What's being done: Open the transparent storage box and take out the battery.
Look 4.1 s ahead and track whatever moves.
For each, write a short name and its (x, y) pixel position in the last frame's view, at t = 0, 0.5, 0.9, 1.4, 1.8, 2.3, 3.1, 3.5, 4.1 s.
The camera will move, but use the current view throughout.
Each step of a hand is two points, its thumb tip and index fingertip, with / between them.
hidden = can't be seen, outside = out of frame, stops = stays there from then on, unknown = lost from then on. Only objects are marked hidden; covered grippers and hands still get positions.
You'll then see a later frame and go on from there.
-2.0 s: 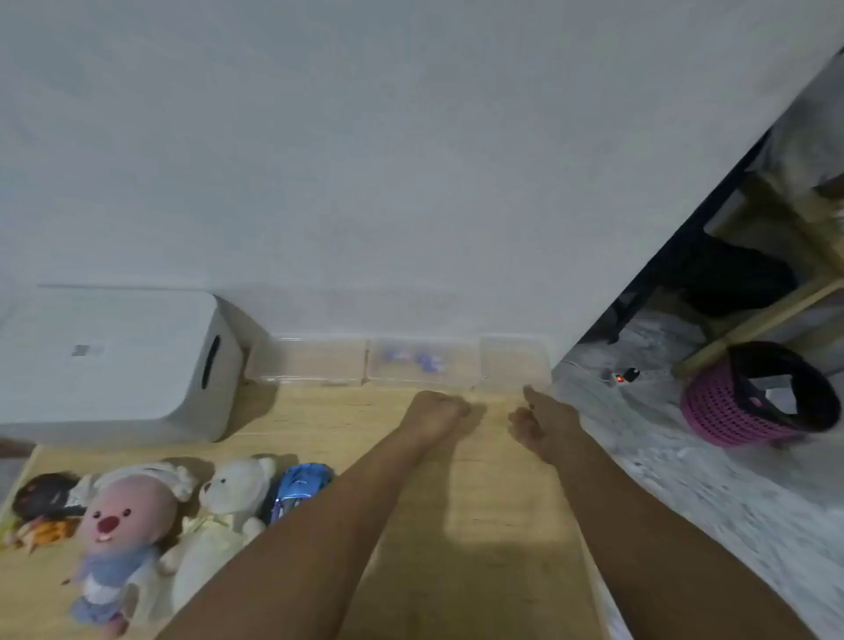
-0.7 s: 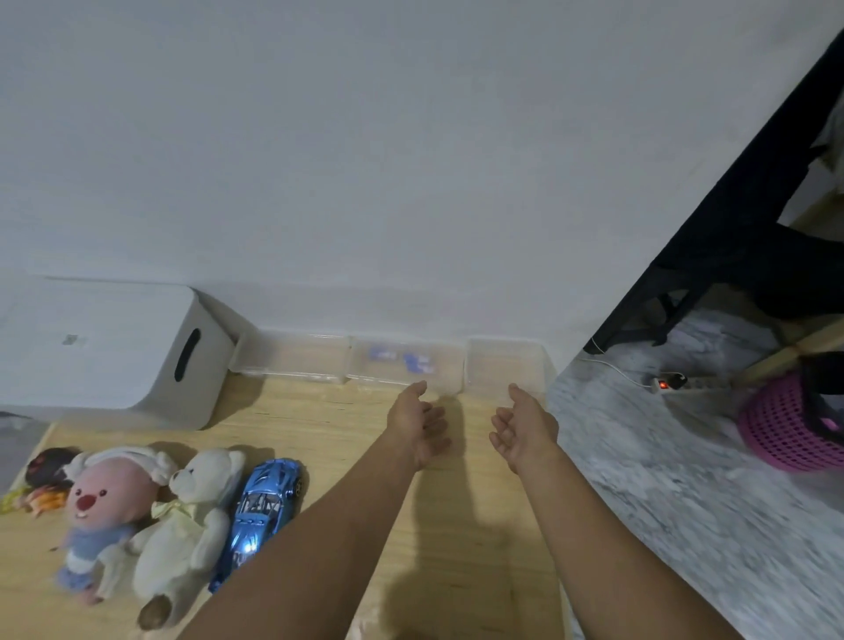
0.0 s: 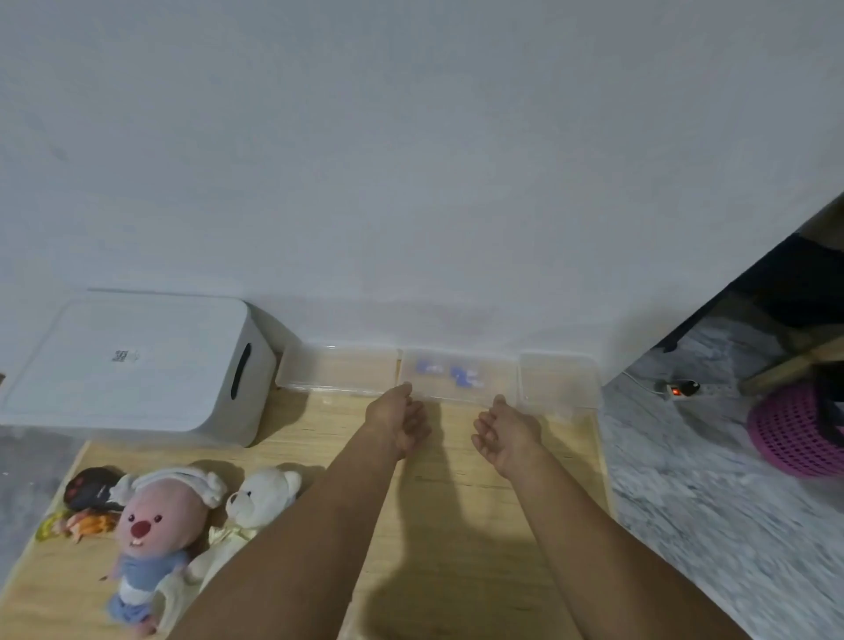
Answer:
left hand: (415, 387)/(419, 401) (409, 378)/(427, 396) (405, 371)/(424, 400) (327, 382)/(332, 402) (300, 382)/(305, 388) (304, 382)/(309, 382) (313, 398)/(292, 362) (319, 432)/(301, 373) (319, 435)/(299, 372)
right hand: (492, 398)/(482, 410) (496, 392)/(480, 406) (496, 389)/(484, 402) (433, 393)/(433, 403) (367, 385)/(370, 397) (369, 380)/(366, 397) (369, 379)/(364, 371) (348, 395)/(341, 381) (354, 386)/(347, 384)

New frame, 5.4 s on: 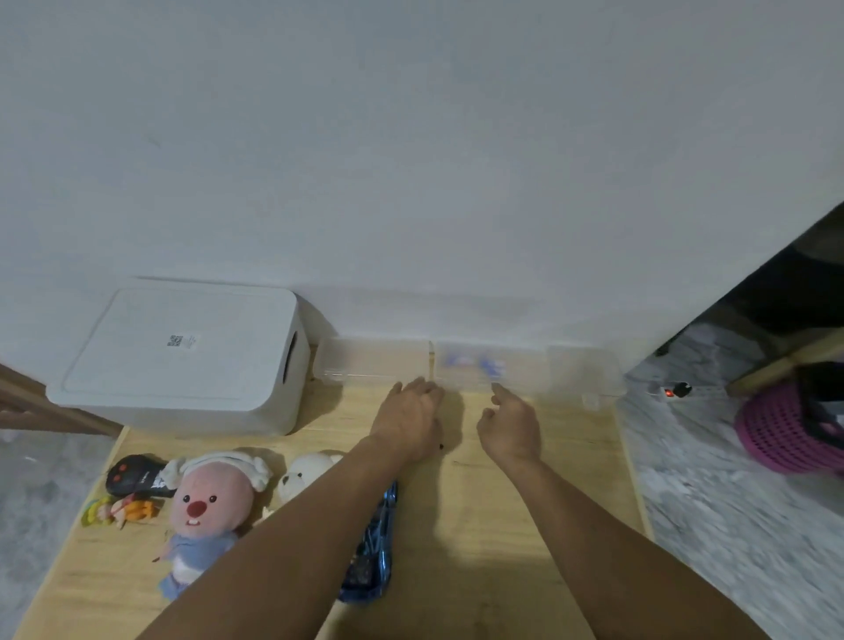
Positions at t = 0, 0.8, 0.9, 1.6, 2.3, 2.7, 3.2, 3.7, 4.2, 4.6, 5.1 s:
pair of blue batteries: (491, 367) (491, 367) (491, 367) (488, 369) (487, 369) (473, 414) (485, 417) stops
blue battery: (459, 360) (459, 360) (459, 360) (459, 360) (459, 360) (459, 360) (459, 360) (456, 362) (461, 365) (497, 403) (502, 419)
left hand: (431, 415)/(440, 381) (436, 401)/(441, 344) (440, 387)/(442, 337) (433, 367)/(439, 333) (435, 369)/(439, 335) (435, 370)/(439, 336) (434, 370)/(439, 335) (434, 371)/(439, 336) (434, 370)/(439, 336) (422, 381)/(440, 370) (434, 403)/(446, 401)
right hand: (492, 408)/(496, 381) (512, 378)/(497, 357) (508, 374)/(494, 360) (503, 369)/(497, 368) (497, 370)/(491, 368) (479, 413)/(473, 400) (480, 449)/(492, 427) (476, 363)/(459, 357) (478, 365)/(468, 365) (505, 409)/(505, 405) (515, 420)/(518, 420)

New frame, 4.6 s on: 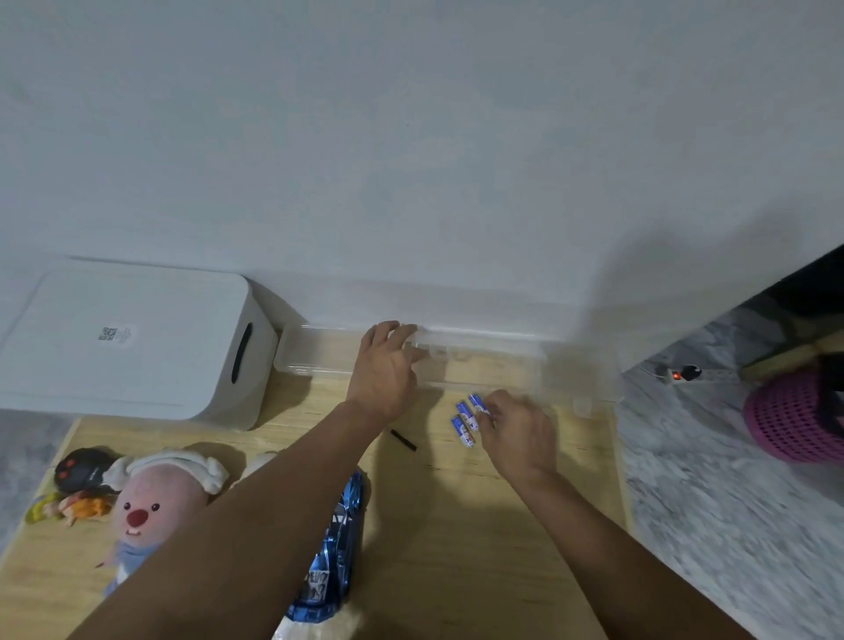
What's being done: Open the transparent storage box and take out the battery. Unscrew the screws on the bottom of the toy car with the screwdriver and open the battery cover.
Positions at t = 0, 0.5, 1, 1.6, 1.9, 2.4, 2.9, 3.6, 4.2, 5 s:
small black screwdriver: (401, 438) (401, 438) (401, 438) (401, 438) (401, 439) (401, 439) (403, 454) (453, 408) (493, 366) (467, 360)
blue battery: (479, 404) (485, 420) stops
shiny blue toy car: (334, 549) (334, 549) (334, 549) (334, 549) (334, 549) (348, 541) (346, 537) (357, 481) (433, 456) (457, 472)
left hand: (394, 380)/(416, 368) (407, 405)/(421, 402) (507, 410)/(524, 380) (523, 432)/(542, 383) (456, 451)/(456, 405) (346, 518)/(314, 487) (356, 516)/(328, 479) (374, 445)/(371, 443) (428, 408)/(435, 401) (431, 401)/(393, 349)
right hand: (484, 414)/(485, 409) (496, 425)/(500, 425) (576, 421)/(576, 419) (589, 413)/(591, 421) (540, 420)/(547, 428) (415, 464)/(408, 439) (430, 460)/(416, 448) (459, 417)/(469, 414) (497, 369)/(508, 357) (471, 359)/(476, 355)

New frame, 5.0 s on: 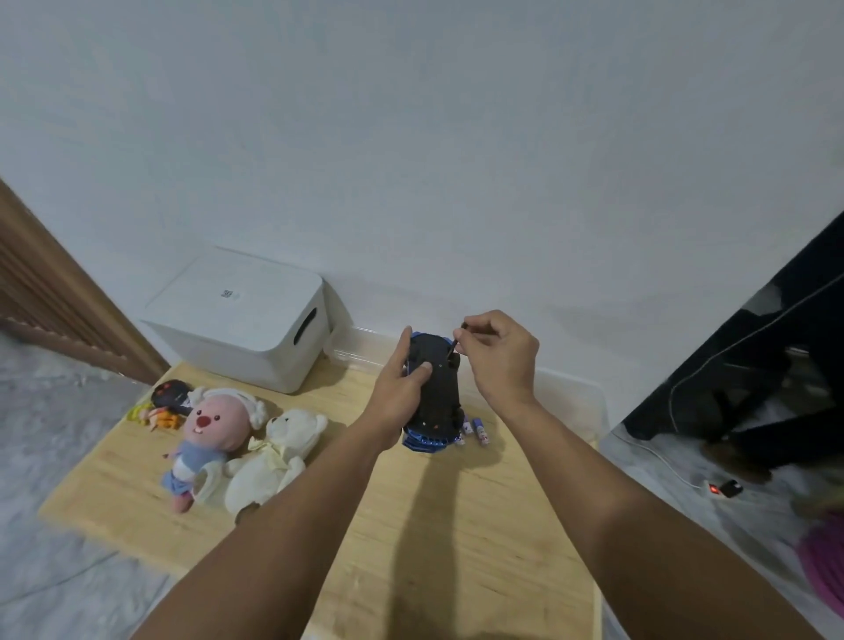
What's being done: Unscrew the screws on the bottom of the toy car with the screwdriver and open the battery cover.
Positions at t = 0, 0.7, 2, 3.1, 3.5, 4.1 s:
small black screwdriver: (459, 337) (440, 340) (404, 283) (418, 279) stops
shiny blue toy car: (433, 392) (419, 393) (392, 347) (405, 344) stops
black battery cover: (435, 383) (421, 383) (395, 339) (407, 336) stops
left hand: (429, 363)/(410, 326) (413, 365)/(391, 332) (384, 317)/(358, 285) (397, 315)/(371, 281) stops
right hand: (461, 333)/(463, 328) (446, 332)/(445, 327) (395, 280)/(399, 265) (411, 274)/(404, 251) (407, 271)/(400, 250) (411, 271)/(405, 256)

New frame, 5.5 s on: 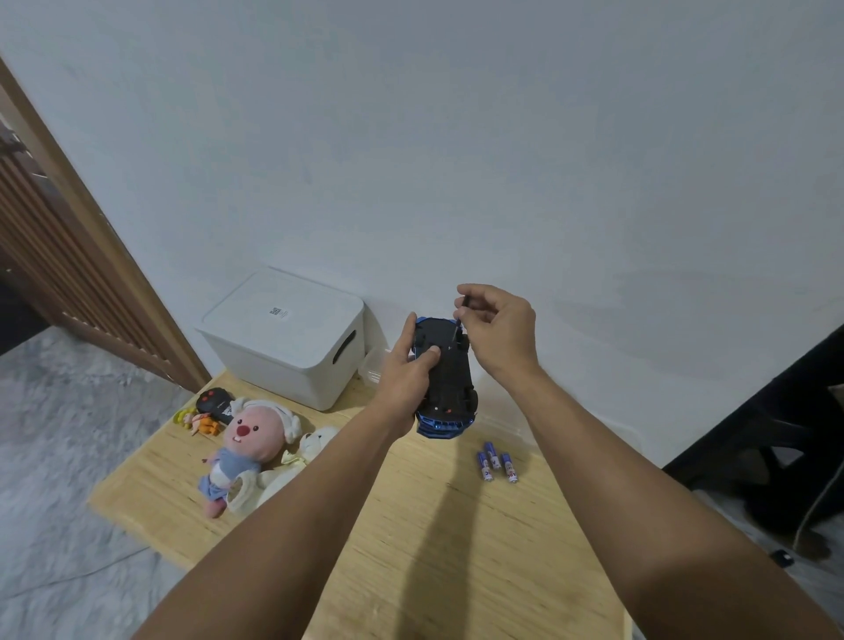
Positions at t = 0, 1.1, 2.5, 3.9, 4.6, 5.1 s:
small black screwdriver: (462, 314) hidden hidden hidden (455, 496) (455, 496)
shiny blue toy car: (443, 377) (442, 385) (392, 449) (407, 466) (410, 466) (400, 442)
black battery cover: (447, 368) (445, 377) (394, 441) (407, 450) (472, 449) (438, 475)
blue battery: hidden hidden hidden hidden (413, 450) (403, 428)
blue battery: hidden hidden hidden hidden (412, 461) (402, 436)
left hand: (438, 348)/(415, 313) (435, 359)/(418, 320) (384, 426)/(366, 394) (395, 444)/(403, 401) (394, 447)/(397, 406) (386, 425)/(394, 397)
right hand: (465, 311)/(458, 292) (453, 352)/(449, 353) (469, 480)/(455, 476) (415, 449)/(409, 435) (485, 448)/(493, 443) (443, 485)/(452, 475)

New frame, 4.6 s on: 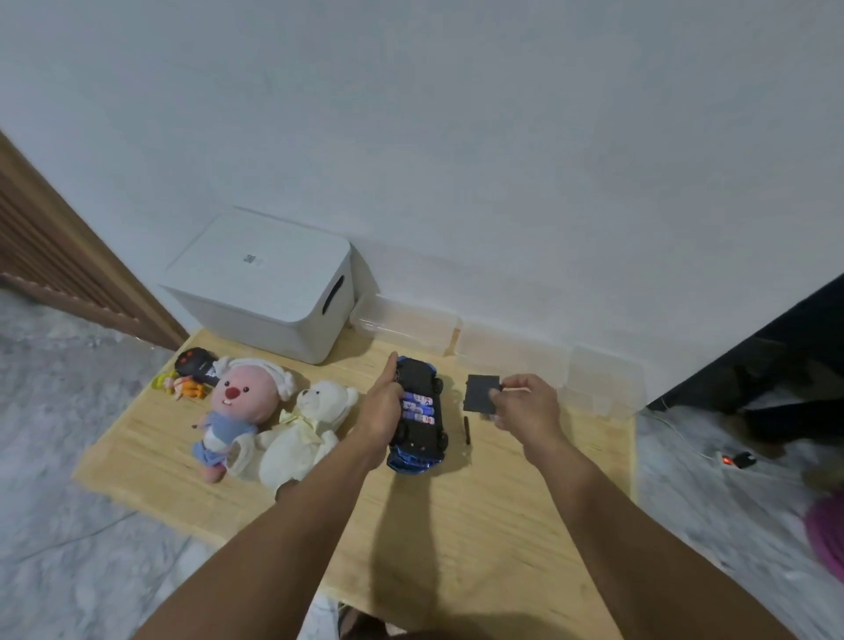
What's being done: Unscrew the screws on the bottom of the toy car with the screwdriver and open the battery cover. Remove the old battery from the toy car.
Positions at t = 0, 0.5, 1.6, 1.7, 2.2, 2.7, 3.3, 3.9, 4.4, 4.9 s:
shiny blue toy car: (417, 414) (404, 391) (408, 391) (403, 391) (415, 381) (435, 368) (438, 360) (446, 364) (439, 366) (439, 365)
black battery cover: (481, 393) (446, 421) hidden hidden hidden (429, 428) stops
blue battery: (418, 399) (405, 376) (413, 377) (408, 377) (424, 354) hidden hidden hidden hidden hidden
blue battery: (418, 409) (405, 385) (411, 388) (406, 387) (418, 375) (438, 360) (442, 357) (446, 361) (450, 364) (475, 355)
left hand: (398, 397)/(398, 354) (388, 375)/(393, 344) (394, 378)/(387, 330) (389, 378)/(383, 329) (400, 364)/(390, 323) (420, 357)/(413, 310) (431, 375)/(422, 305) (449, 379)/(440, 308) (442, 381)/(437, 311) (438, 381)/(434, 310)
right hand: (493, 390)/(501, 385) (450, 429)/(459, 419) (425, 379)/(421, 381) (423, 379)/(417, 383) (435, 347)/(445, 355) (463, 364)/(457, 365) (438, 355)/(445, 356) (453, 364)/(454, 363) (450, 370)/(442, 361) (446, 356)/(442, 358)

